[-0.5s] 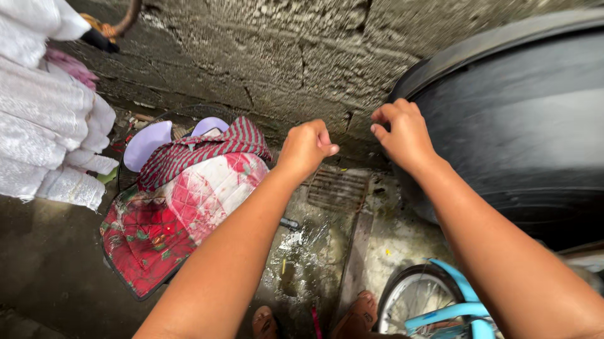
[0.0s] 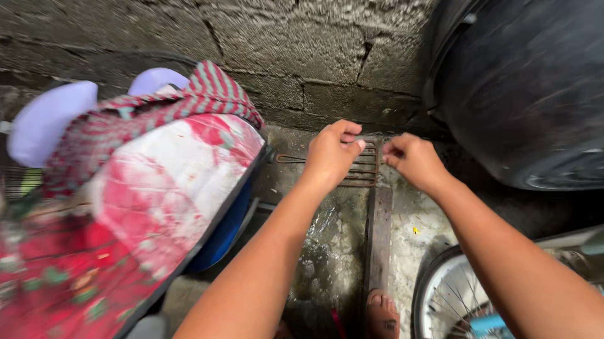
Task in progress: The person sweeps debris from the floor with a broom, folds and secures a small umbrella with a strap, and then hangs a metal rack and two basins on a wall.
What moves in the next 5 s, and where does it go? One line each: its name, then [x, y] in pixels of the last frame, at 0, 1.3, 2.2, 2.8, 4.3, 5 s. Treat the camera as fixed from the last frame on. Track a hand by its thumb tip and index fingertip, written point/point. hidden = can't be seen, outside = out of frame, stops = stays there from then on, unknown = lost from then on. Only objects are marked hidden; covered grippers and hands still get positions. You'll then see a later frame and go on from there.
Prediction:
rusty metal grill rack: [360, 165] [352, 154] [546, 155] hidden hidden hidden
left hand: [361, 145]/[355, 130] [340, 166]/[339, 159] [375, 50]/[349, 57] unknown
right hand: [385, 160]/[387, 151] [353, 155]/[353, 154] outside outside unknown

